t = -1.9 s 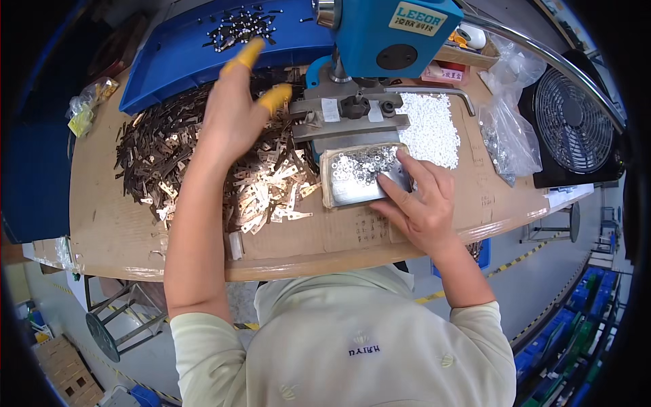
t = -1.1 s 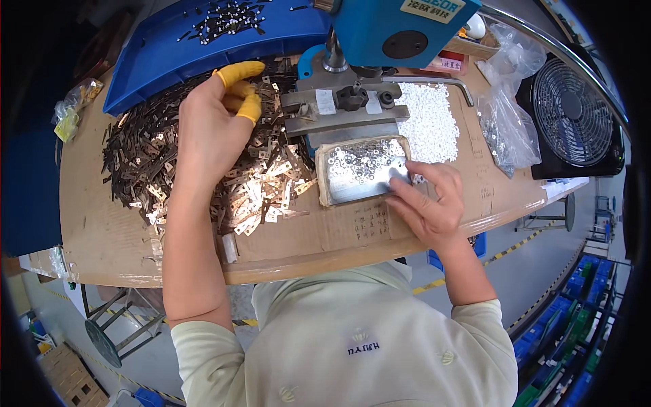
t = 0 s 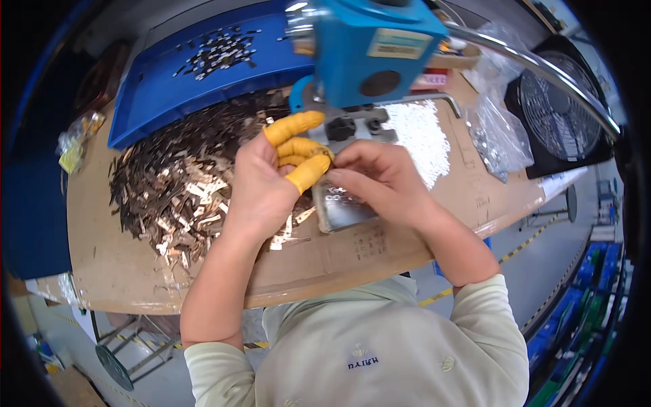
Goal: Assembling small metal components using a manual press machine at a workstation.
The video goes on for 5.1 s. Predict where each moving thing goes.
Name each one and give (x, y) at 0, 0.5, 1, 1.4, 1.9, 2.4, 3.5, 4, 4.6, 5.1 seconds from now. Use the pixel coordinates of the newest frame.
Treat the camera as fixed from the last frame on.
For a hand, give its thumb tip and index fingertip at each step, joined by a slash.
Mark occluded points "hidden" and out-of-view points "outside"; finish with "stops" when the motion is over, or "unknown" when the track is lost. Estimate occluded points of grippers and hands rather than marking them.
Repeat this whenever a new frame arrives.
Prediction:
chrome press lever with black knob: (549, 71) (549, 71) (549, 71) (549, 71) (549, 71) (521, 116) (555, 68) stops
thin copper strip: (330, 159) (338, 157) (346, 155) (343, 154) (349, 143) (338, 113) hidden hidden hidden hidden
thin copper strip: hidden hidden hidden hidden hidden hidden hidden (284, 117) (332, 157) (355, 152)
left hand: (320, 165)/(319, 129) (344, 185)/(351, 162) (339, 173)/(343, 151) (335, 167)/(321, 125) (336, 140)/(320, 107) (326, 105)/(318, 86) (258, 146)/(262, 121) (271, 132)/(273, 114) (321, 161)/(322, 144) (335, 162)/(329, 131)
right hand: (334, 172)/(338, 169) (395, 194)/(391, 192) (450, 149)/(449, 145) (363, 157)/(362, 150) (382, 155)/(382, 144) (590, 242)/(595, 224) (356, 104)/(355, 110) (342, 114)/(340, 116) (456, 144)/(456, 141) (381, 149)/(377, 144)

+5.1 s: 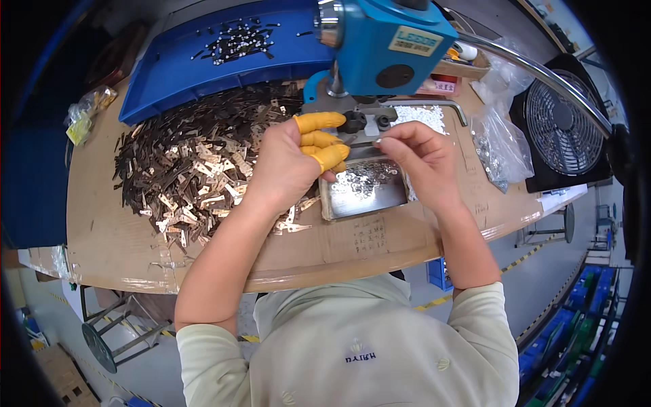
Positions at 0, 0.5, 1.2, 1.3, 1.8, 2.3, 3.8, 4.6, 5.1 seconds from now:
chrome press lever with black knob: (549, 78) (549, 78) (549, 78) (549, 78) (468, 133) (555, 77) stops
thin copper strip: (362, 146) (356, 148) (347, 107) (353, 105) (353, 108) hidden hidden hidden hidden
left hand: (342, 153)/(338, 124) (347, 157)/(340, 114) (333, 105)/(324, 81) (337, 100)/(325, 74) (338, 104)/(333, 87) (263, 133)/(258, 103) (352, 208)/(364, 192) (347, 161)/(337, 118) (346, 145)/(331, 104)
right hand: (387, 145)/(384, 140) (375, 150)/(373, 144) (468, 124)/(472, 108) (559, 128)/(575, 112) (505, 239)/(495, 222) (391, 200)/(397, 197) (422, 169)/(424, 162) (375, 158)/(374, 151) (382, 152)/(383, 146)

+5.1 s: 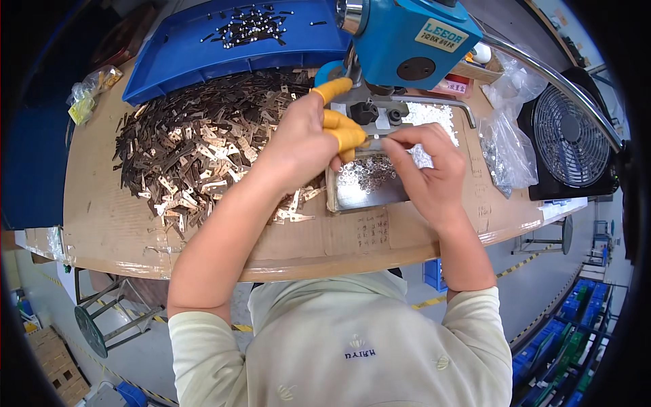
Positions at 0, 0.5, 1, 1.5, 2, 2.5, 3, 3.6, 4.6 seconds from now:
chrome press lever with black knob: (567, 85) (546, 108) (567, 91) stops
thin copper strip: (369, 135) (361, 97) (330, 66) hidden hidden hidden hidden hidden hidden
thin copper strip: hidden hidden hidden hidden hidden (355, 139) (352, 139) (365, 143) (363, 96)
left hand: (356, 136)/(343, 94) (350, 88)/(342, 70) (324, 70)/(305, 42) (263, 131)/(270, 105) (270, 110)/(270, 86) (355, 157)/(362, 131) (345, 142)/(351, 126) (357, 156)/(352, 115) (354, 89)/(342, 66)
right hand: (392, 147)/(394, 140) (600, 252)/(620, 197) (421, 212)/(433, 190) (395, 192)/(395, 187) (374, 107)/(375, 99) (360, 174)/(357, 179) (463, 136)/(459, 129) (384, 145)/(382, 140) (599, 179)/(617, 145)

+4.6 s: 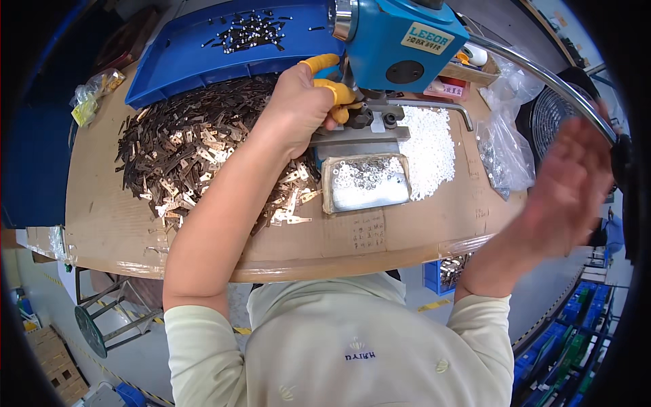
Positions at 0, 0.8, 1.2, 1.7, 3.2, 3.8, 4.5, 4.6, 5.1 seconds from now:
thin copper strip: hidden hidden hidden hidden (321, 131) (331, 136) (356, 159) (359, 169) (356, 140)
left hand: (349, 93)/(338, 71) (276, 71)/(251, 39) (270, 138)/(275, 119) (277, 117)/(283, 98) (315, 123)/(314, 99) (321, 127)/(320, 104) (349, 151)/(351, 130) (347, 154)/(352, 136) (343, 154)/(352, 137)
right hand: (593, 174)/(611, 139) (364, 213)/(370, 201) (353, 218)/(356, 206) (349, 206)/(350, 201) (391, 200)/(392, 197) (370, 116)/(369, 110) (351, 178)/(357, 174) (382, 167)/(387, 167) (457, 146)/(456, 142)

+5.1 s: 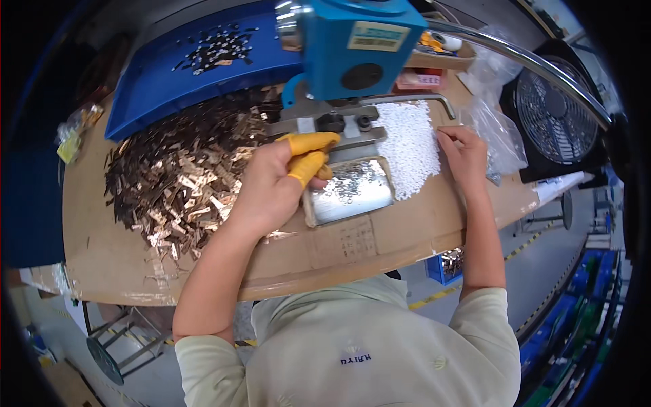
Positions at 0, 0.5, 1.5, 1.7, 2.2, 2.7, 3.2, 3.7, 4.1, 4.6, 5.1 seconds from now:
chrome press lever with black knob: (541, 67) (541, 67) (487, 118) (455, 119) (542, 68) stops
thin copper strip: (330, 149) (332, 155) (327, 109) (326, 113) hidden hidden hidden hidden hidden hidden hidden
thin copper strip: hidden hidden hidden hidden hidden hidden (279, 138) (308, 155) (329, 167) (317, 143) (319, 145)
left hand: (318, 165)/(326, 145) (319, 170)/(315, 123) (312, 105)/(301, 85) (311, 107)/(297, 86) (249, 138)/(238, 106) (234, 152)/(243, 131) (260, 138)/(259, 92) (324, 214)/(334, 198) (318, 176)/(323, 162) (309, 158)/(312, 134) (313, 160)/(316, 136)
right hand: (440, 136)/(438, 133) (346, 155)/(344, 147) (531, 267)/(528, 220) (494, 246)/(492, 204) (324, 213)/(321, 192) (346, 141)/(345, 131) (338, 128)/(339, 120) (388, 170)/(389, 164) (435, 133)/(434, 132) (446, 129)/(444, 127) (440, 128)/(438, 125)

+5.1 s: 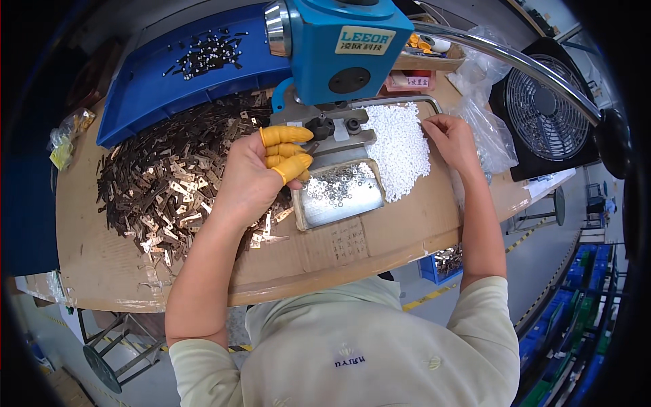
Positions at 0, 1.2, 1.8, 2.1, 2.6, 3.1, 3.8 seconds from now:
chrome press lever with black knob: (534, 69) (534, 69) (526, 65) (446, 123) (536, 60) stops
thin copper strip: (312, 149) (327, 150) (316, 110) (321, 114) hidden hidden hidden
left hand: (306, 163)/(309, 139) (317, 160)/(309, 122) (303, 102)/(295, 85) (308, 110)/(303, 95) (238, 130)/(223, 96) (229, 146)/(231, 126) (277, 141)/(277, 124)
right hand: (432, 130)/(430, 128) (341, 152)/(340, 147) (603, 233)/(596, 143) (454, 231)/(476, 215) (325, 220)/(327, 208) (327, 213)/(327, 201) (332, 108)/(330, 112)

